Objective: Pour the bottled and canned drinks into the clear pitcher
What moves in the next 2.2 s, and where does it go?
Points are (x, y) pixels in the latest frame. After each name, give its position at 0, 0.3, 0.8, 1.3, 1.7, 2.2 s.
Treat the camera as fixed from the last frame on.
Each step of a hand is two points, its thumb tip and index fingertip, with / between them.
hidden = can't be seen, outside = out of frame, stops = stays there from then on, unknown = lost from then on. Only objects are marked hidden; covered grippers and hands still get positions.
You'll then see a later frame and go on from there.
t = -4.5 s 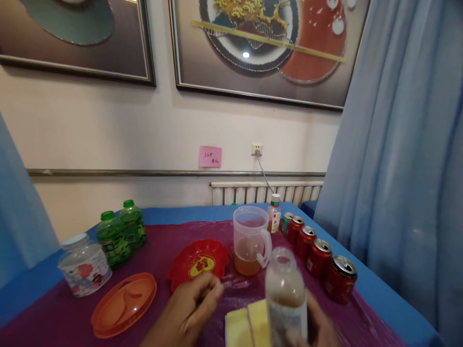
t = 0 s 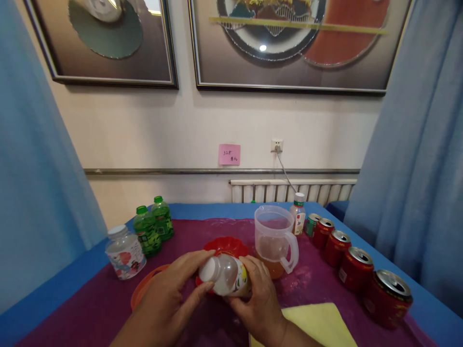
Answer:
left hand: (210, 281)/(216, 254) (215, 280)/(218, 257) (217, 274)/(203, 274) (214, 271)/(214, 251) (216, 276)/(215, 260) (217, 288)/(227, 257)

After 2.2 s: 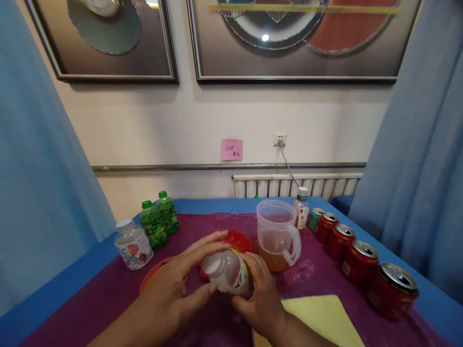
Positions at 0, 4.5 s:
wide clear bottle with white and yellow label: (232, 274) (105, 264)
white cap of the wide bottle: (212, 264) (94, 238)
small tea bottle with green neck band: (301, 211) (326, 273)
white cap of the small tea bottle: (302, 191) (320, 215)
left hand: (219, 277)/(228, 249) (251, 290)/(257, 253)
right hand: (236, 291)/(238, 258) (330, 267)/(316, 237)

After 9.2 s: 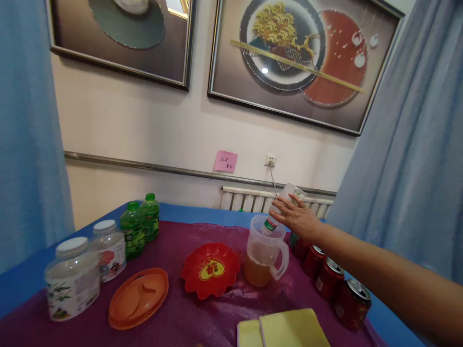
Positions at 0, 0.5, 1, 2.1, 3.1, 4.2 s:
small tea bottle with green neck band: (284, 204) (289, 209) (271, 243) (243, 275) (246, 288) (148, 319)
white cap of the small tea bottle: hidden hidden (196, 299) (229, 268) (232, 268) (143, 269)
right hand: (281, 216)/(271, 213) (288, 218)/(276, 214) (270, 248)/(276, 219) (234, 289)/(251, 259) (234, 314)/(247, 266) (240, 320)/(234, 284)

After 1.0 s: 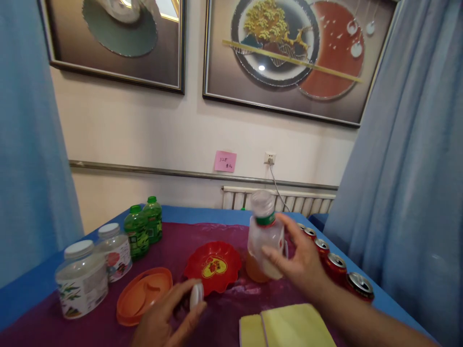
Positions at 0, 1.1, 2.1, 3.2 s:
small tea bottle with green neck band: (265, 239) (241, 271) (244, 284) (152, 315)
white cap of the small tea bottle: (196, 296) (224, 265) (229, 265) (145, 269)
left hand: (199, 303)/(199, 284) (226, 280)/(229, 253) (233, 271)/(226, 242) (153, 329)/(134, 303)
right hand: (265, 244)/(270, 216) (233, 286)/(248, 256) (232, 309)/(244, 262) (239, 315)/(233, 280)

